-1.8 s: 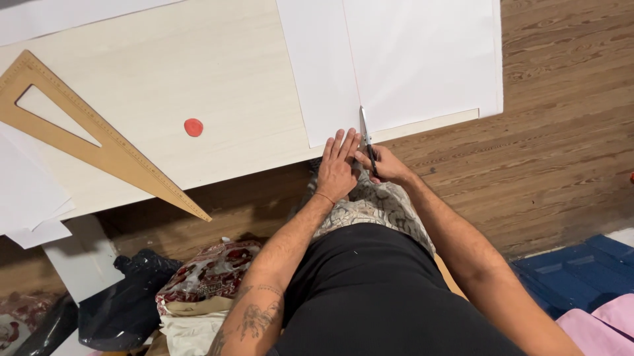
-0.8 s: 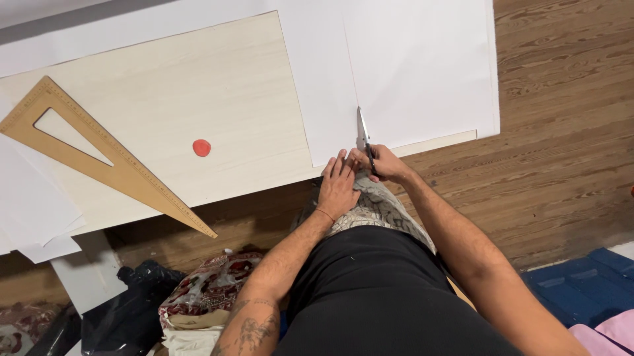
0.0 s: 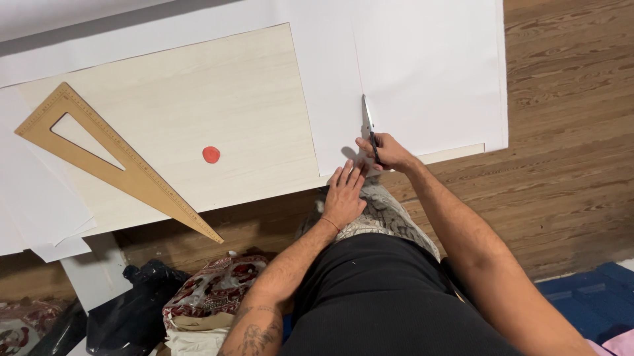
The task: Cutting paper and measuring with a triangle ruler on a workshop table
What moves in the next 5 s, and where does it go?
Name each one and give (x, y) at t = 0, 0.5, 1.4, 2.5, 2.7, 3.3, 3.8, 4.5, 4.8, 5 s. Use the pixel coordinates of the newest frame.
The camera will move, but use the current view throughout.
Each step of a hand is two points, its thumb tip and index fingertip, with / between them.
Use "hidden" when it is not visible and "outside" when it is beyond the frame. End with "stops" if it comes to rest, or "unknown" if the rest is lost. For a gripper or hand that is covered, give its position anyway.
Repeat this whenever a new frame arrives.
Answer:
black-handled scissors: (371, 129) (369, 112) (367, 88) (359, 52) (358, 46) (361, 44) (424, 1) outside stops
white paper strip: (333, 96) (333, 96) (333, 96) (333, 96) (333, 96) (333, 96) (333, 96) (341, 83) stops
left hand: (359, 200)/(364, 173) (357, 195)/(369, 165) (357, 189)/(369, 167) (362, 182)/(361, 179) (362, 181)/(360, 180) (365, 178)/(362, 179) (370, 124)/(364, 81) (361, 100)/(363, 87) stops
right hand: (358, 141)/(369, 152) (355, 123)/(366, 135) (352, 97)/(364, 110) (344, 63)/(356, 79) (342, 57)/(355, 74) (347, 56)/(361, 73) (434, 33)/(430, 24) (410, 8)/(420, 8) (415, 9)/(418, 9) (410, 4)/(416, 8)

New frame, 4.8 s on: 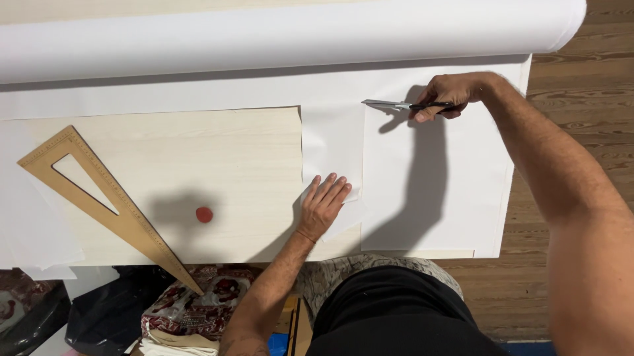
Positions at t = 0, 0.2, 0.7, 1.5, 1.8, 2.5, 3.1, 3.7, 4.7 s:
black-handled scissors: (404, 106) (403, 106) (403, 106) (400, 101) (398, 98) (383, 101) (368, 101) (348, 102) (382, 127)
white paper strip: (332, 168) (333, 169) (332, 170) (335, 172) (335, 172) (335, 172) (335, 172) (335, 172) (272, 184)
left hand: (347, 199)/(350, 186) (348, 200)/(352, 187) (350, 197)/(350, 184) (360, 211)/(354, 184) (361, 211)/(353, 184) (360, 212)/(353, 185) (360, 213)/(353, 184) (356, 212)/(353, 186) (306, 217)/(296, 192)
right hand: (415, 126)/(420, 120) (410, 125)/(418, 123) (408, 123)/(407, 121) (415, 120)/(410, 114) (416, 117)/(410, 109) (397, 120)/(398, 115) (381, 121)/(382, 116) (360, 122)/(379, 113) (384, 154)/(392, 147)

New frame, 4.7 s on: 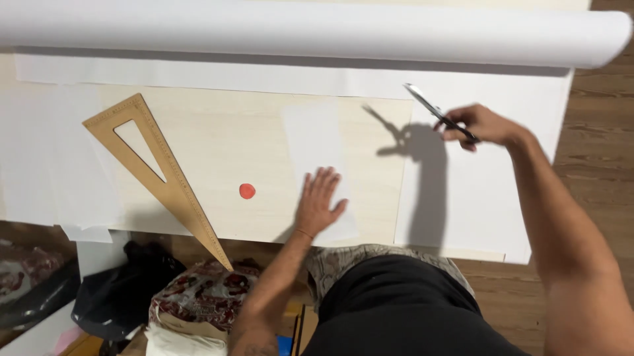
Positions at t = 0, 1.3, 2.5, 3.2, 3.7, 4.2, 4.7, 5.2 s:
black-handled scissors: (438, 115) (359, 207) stops
wooden triangle ruler: (170, 190) (156, 197) (425, 219) (431, 203) (435, 202) (435, 203) (431, 200) (425, 199)
white paper strip: (318, 166) (267, 155) stops
left hand: (348, 200)/(342, 174) (201, 252)/(216, 258) (410, 167)/(397, 141) (408, 135)/(395, 104) (409, 134)/(396, 101) (411, 133)/(398, 100) (411, 132)/(398, 98) (408, 130)/(394, 102)
right hand: (437, 140)/(442, 137) (323, 274)/(330, 257) (425, 268)/(425, 270) (426, 254)/(421, 275) (431, 253)/(425, 273) (430, 254)/(421, 274) (429, 260)/(418, 270) (422, 262)/(415, 267)

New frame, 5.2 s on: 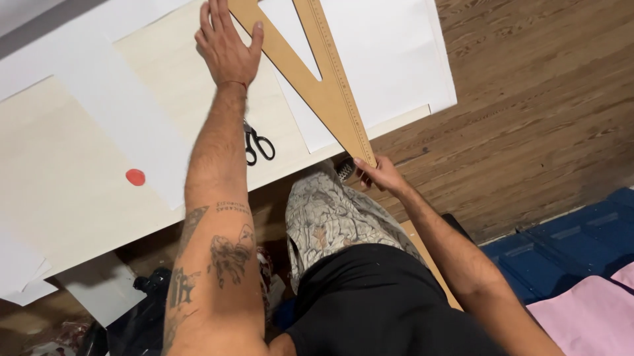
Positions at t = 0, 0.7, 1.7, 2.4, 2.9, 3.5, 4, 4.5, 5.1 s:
wooden triangle ruler: (326, 91) (326, 92) (312, 90) (322, 73) (315, 53) (314, 43) (323, 44) (337, 70) (342, 69)
round red tailor's chalk: (135, 177) (135, 177) (109, 184) (317, 161) (434, 148) (422, 164) (416, 160) (430, 168) (395, 117)
left hand: (258, 20)/outside (261, 18)/(232, 23) (262, 25)/outside (270, 17)/outside (267, 10)/outside (267, 5)/outside (269, 3)/outside (273, 11)/outside (274, 6)/outside
right hand: (357, 159)/(358, 168) (358, 158)/(359, 172) (3, 236)/(0, 220) unknown

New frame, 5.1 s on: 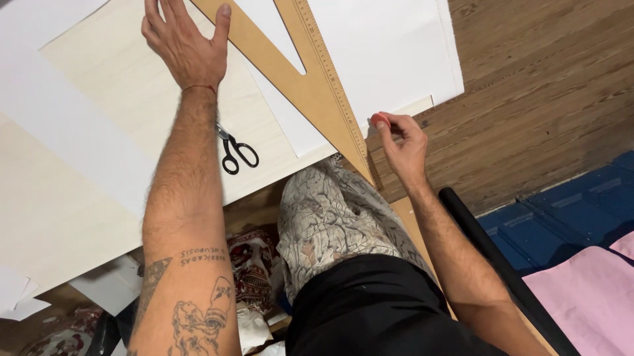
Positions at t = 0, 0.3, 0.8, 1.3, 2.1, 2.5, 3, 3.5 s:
wooden triangle ruler: (310, 85) (309, 88) (310, 91) (308, 92) (296, 85) stops
round red tailor's chalk: (379, 121) (376, 148) (374, 155) (365, 125) outside outside outside hidden
left hand: (225, 3)/outside (226, 7)/outside (224, 14)/(192, 4) (250, 20)/outside (250, 24)/outside (253, 27)/outside (256, 23)/outside (256, 34)/outside
right hand: (381, 124)/(382, 117) (380, 147)/(377, 143) (378, 155)/(376, 152) (365, 129)/(368, 119) outside outside outside outside

